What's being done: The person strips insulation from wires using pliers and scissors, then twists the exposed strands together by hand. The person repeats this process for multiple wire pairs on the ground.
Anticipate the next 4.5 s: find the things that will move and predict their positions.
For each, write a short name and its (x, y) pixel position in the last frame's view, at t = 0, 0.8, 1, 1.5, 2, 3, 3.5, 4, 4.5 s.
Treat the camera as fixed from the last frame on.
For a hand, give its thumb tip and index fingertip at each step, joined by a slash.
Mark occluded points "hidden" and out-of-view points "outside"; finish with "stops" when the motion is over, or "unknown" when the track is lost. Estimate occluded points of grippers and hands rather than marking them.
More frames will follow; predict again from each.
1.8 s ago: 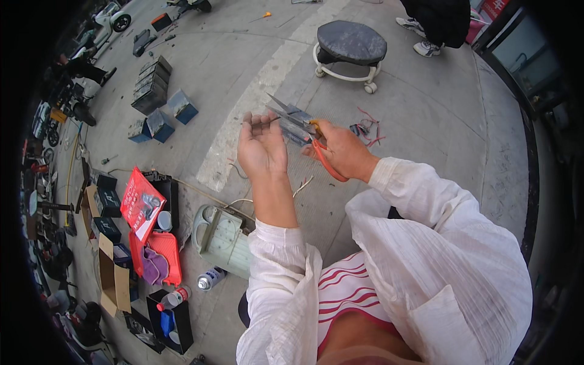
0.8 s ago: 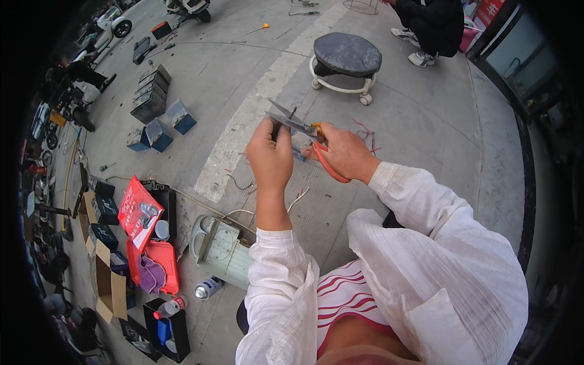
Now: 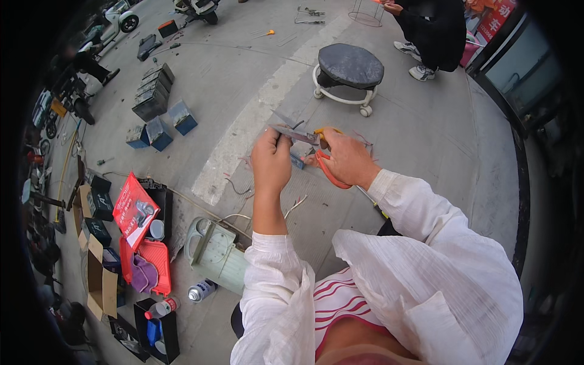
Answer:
scissors with red and yellow handles: (318, 142) (330, 149) (322, 144) (328, 126) (318, 140) (318, 145) (320, 144) (327, 168) (327, 204)
short black wire: (284, 133) (298, 134) (295, 136) (297, 137) (293, 131) (293, 136) (299, 135) (278, 137) (289, 141)
left hand: (285, 138)/(288, 137) (314, 136)/(299, 142) (312, 134)/(297, 146) (310, 130)/(299, 149) (293, 131)/(298, 136) (309, 139)/(293, 148) (315, 136)/(295, 154) (269, 126)/(281, 134) (283, 128)/(294, 131)
right hand: (305, 164)/(328, 145) (320, 156)/(334, 149) (318, 153)/(330, 152) (325, 130)/(334, 146) (315, 157)/(328, 141) (311, 163)/(329, 147) (314, 159)/(327, 150) (323, 180)/(342, 175) (317, 124)/(310, 116)

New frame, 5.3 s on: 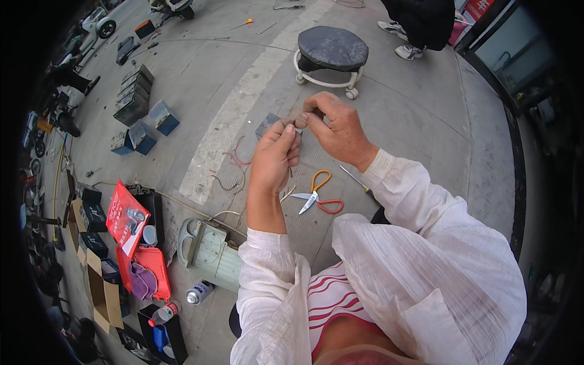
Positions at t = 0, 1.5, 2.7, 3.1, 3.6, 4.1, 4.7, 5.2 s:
short black wire: (293, 137) (276, 132) (291, 132) (256, 133) (273, 135) (280, 133) (293, 133) (259, 135)
left hand: (291, 123)/(303, 126) (289, 125)/(291, 129) (301, 137)/(295, 140) (272, 123)/(275, 125) (289, 127)/(290, 131) (295, 128)/(295, 135) (304, 133)/(297, 140) (268, 124)/(274, 130)
right hand: (308, 116)/(309, 110) (301, 123)/(296, 110) (321, 94)/(321, 92) (301, 126)/(301, 122) (299, 125)/(298, 117) (297, 127)/(286, 100) (306, 113)/(306, 112) (317, 108)/(319, 105)

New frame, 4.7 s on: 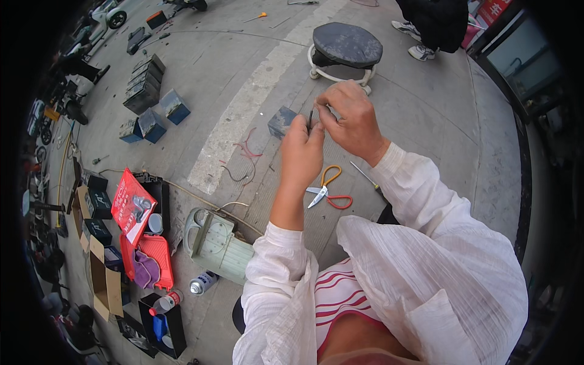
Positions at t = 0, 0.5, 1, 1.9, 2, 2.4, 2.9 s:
short black wire: (309, 124) (275, 125) (291, 122) (304, 126) (306, 126) (314, 128) (279, 125)
left hand: (320, 125)/(313, 133) (285, 114)/(290, 121) (304, 116)/(307, 121) (319, 127)/(316, 134) (322, 128)/(317, 136) (324, 132)/(317, 139) (290, 116)/(293, 119)
right hand: (324, 106)/(324, 104) (335, 101)/(337, 98) (319, 116)/(320, 111) (321, 113)/(313, 100) (322, 111)/(319, 101) (332, 97)/(336, 91) (320, 117)/(321, 114)

